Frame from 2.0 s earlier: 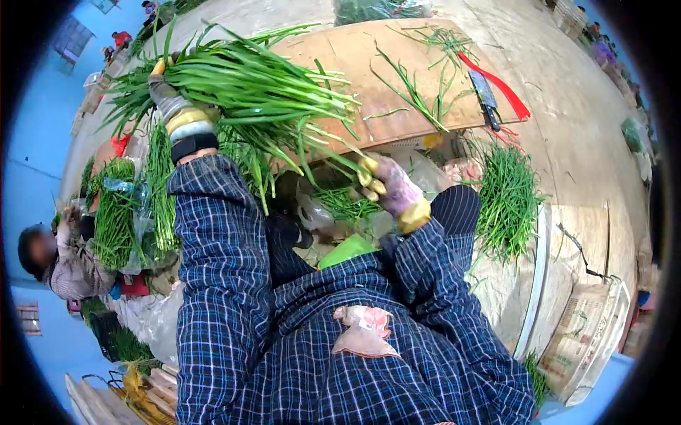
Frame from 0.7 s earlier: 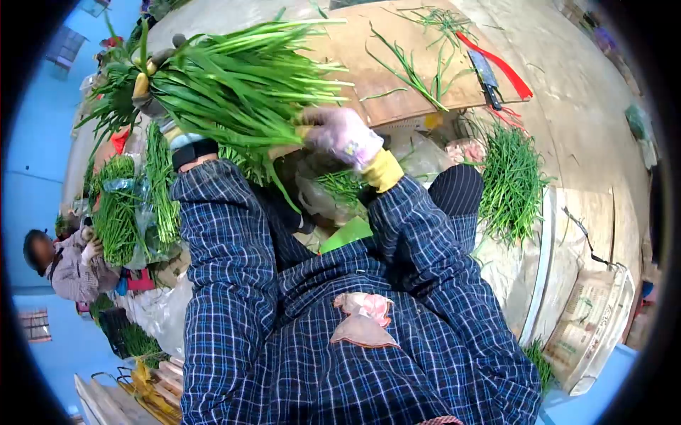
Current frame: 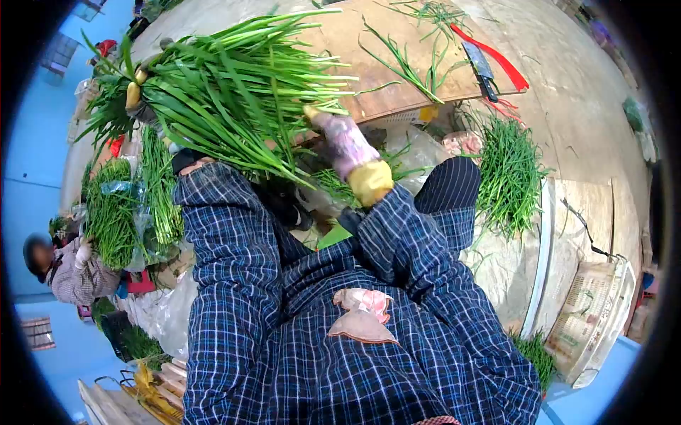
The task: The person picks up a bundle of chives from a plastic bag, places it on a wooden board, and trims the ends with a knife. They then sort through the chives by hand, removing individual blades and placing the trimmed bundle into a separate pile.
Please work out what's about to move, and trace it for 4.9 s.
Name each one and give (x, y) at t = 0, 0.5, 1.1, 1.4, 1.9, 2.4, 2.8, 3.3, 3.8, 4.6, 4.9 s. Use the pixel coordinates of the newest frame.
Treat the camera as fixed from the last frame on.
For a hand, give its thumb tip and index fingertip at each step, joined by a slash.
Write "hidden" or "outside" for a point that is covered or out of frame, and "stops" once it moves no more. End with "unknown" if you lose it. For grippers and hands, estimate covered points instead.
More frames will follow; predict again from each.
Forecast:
large bundle of chives: (218, 96) (221, 96) (211, 93) (215, 103) (203, 136) (237, 146) (235, 129) (206, 46) (201, 40) (216, 31) (223, 21)
left hand: (130, 83)/(134, 62) (139, 82)/(144, 63) (123, 93)/(131, 80) (119, 94)/(125, 83) (93, 145)/(92, 151) (108, 166)/(113, 180) (119, 100)/(106, 110) (159, 24)/(153, 16) (153, 33)/(145, 31) (160, 20)/(153, 19) (170, 9)/(160, 10)
right hand: (311, 124)/(309, 119) (328, 145)/(323, 125) (362, 164)/(368, 156) (360, 82)/(352, 74) (366, 140)/(372, 132) (360, 214)/(350, 211) (308, 120)/(305, 116) (305, 161)/(312, 109) (290, 129)/(288, 124) (301, 119)/(306, 109) (259, 98)/(268, 76)

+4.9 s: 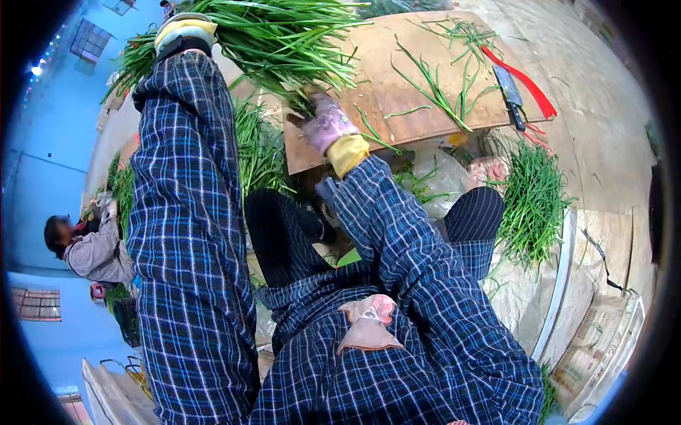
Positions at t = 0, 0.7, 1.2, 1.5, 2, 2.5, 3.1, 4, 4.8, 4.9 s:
large bundle of chives: (261, 37) (266, 35) (267, 39) (246, 44) (212, 65) (235, 65) (268, 62) (384, 101) stops
left hand: (209, 22)/(199, 21) (209, 17)/(198, 14) (215, 25)/(204, 23) (195, 34)/(185, 32) (160, 68)/(157, 64) (184, 78)/(176, 74) (200, 29)/(214, 24) (338, 49)/(336, 54) (354, 123)/(336, 109) (352, 121)/(340, 108)
right hand: (294, 116)/(304, 95) (366, 119)/(363, 113) (358, 79)/(361, 69) (371, 151)/(376, 142) (335, 108)/(337, 94) (373, 160)/(362, 155) (411, 124)/(411, 114) (421, 103)/(435, 95) (432, 111)/(446, 99) (431, 111)/(444, 98)

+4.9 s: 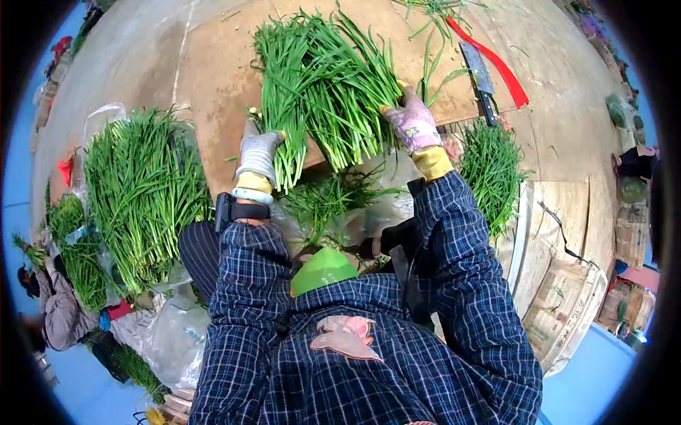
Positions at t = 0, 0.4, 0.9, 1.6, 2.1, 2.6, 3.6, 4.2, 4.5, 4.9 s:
large bundle of chives: (321, 93) (332, 90) (335, 91) (332, 91) (332, 91) (332, 91) (332, 91) (332, 91) (331, 90) (322, 85)
left hand: (280, 128)/(263, 109) (332, 82)/(323, 53) (370, 82)/(373, 67) (371, 83)/(374, 66) (368, 80)/(371, 65) (362, 84)/(367, 58) (354, 93)/(360, 64) (285, 153)/(260, 138) (288, 148)/(274, 138) (255, 147)/(256, 137)
right hand: (385, 107)/(402, 87) (380, 115)/(378, 98) (414, 96)/(413, 95) (382, 101)/(390, 96) (381, 87)/(384, 83) (371, 139)/(374, 128) (357, 218)/(356, 213) (361, 146)/(361, 143) (306, 182)/(317, 138) (343, 140)/(353, 120)

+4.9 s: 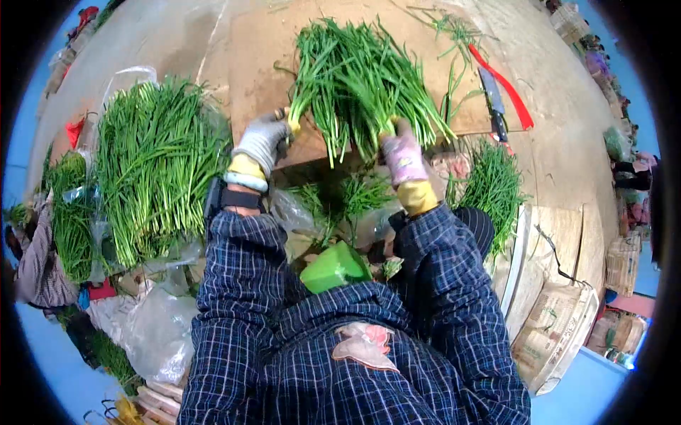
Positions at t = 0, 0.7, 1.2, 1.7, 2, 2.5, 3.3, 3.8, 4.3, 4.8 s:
large bundle of chives: (360, 85) (364, 82) (366, 82) (366, 83) (365, 84) (365, 96) (365, 96) (365, 96) (339, 82) (333, 97)
left hand: (297, 124)/(298, 117) (300, 119)/(289, 110) (199, 111)/(207, 107) (344, 216)/(340, 213) (301, 118)/(299, 101) (353, 101)/(352, 77) (360, 231)/(361, 212) (360, 217)/(358, 198) (327, 89)/(337, 96) (323, 101)/(322, 106)
right hand: (379, 133)/(388, 118) (353, 115)/(350, 106) (339, 132)/(345, 115) (332, 116)/(332, 111) (335, 114)/(341, 101) (353, 213)/(350, 206) (444, 171)/(445, 171) (465, 140)/(473, 138) (340, 115)/(340, 111) (401, 128)/(417, 116)

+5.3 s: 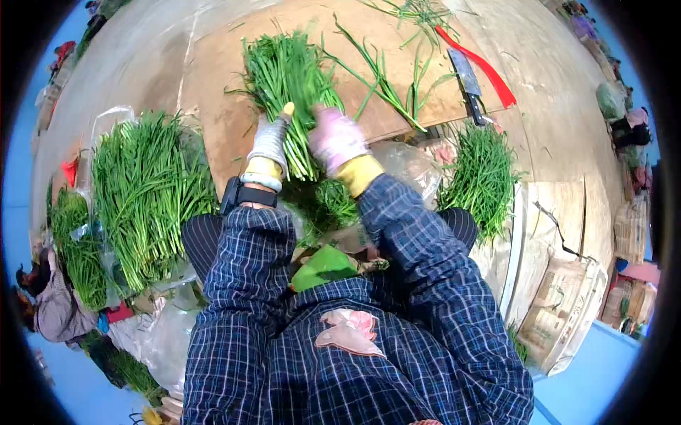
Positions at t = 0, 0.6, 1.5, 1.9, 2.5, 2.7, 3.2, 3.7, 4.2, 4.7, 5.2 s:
large bundle of chives: (287, 98) (295, 107) (298, 109) (297, 101) stops
left hand: (289, 104)/(270, 109) (283, 113)/(271, 110) (297, 119)/(252, 107) (318, 122)/(264, 98) (324, 123)/(277, 96) (319, 124)/(275, 98) (311, 123)/(263, 99) stops
right hand: (318, 126)/(321, 110) (360, 125)/(370, 123) (362, 174)/(368, 170) (316, 162)/(316, 150) (343, 150)/(349, 143) (347, 185)/(350, 177) (343, 124)/(347, 117) (365, 110)/(367, 113) (357, 156)/(364, 149) (371, 130)/(357, 135) (361, 152)/(352, 153)

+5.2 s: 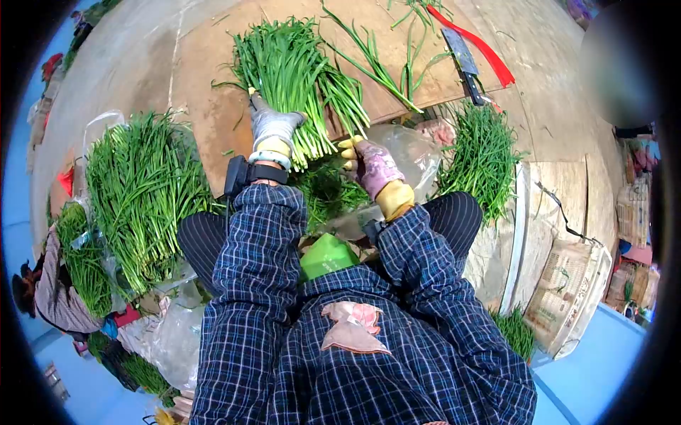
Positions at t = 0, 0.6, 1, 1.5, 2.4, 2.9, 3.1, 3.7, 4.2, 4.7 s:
few loose chive stalks: (381, 72) (381, 72) (381, 72) (381, 72) (381, 72) (381, 72) (381, 72) (379, 64) (349, 89) (345, 94)
left hand: (301, 111)/(252, 90) (318, 109)/(265, 84) (317, 112)/(266, 85) (316, 110)/(268, 86) (315, 109)/(266, 84) stops
right hand: (355, 137)/(345, 139) (321, 122)/(329, 121) (322, 123)/(325, 118) (359, 128)/(372, 124) (328, 112)/(342, 116) (325, 136)/(326, 133) (337, 117)/(343, 109) (395, 83)/(411, 76) (332, 127)/(344, 115) (337, 134)/(355, 127)

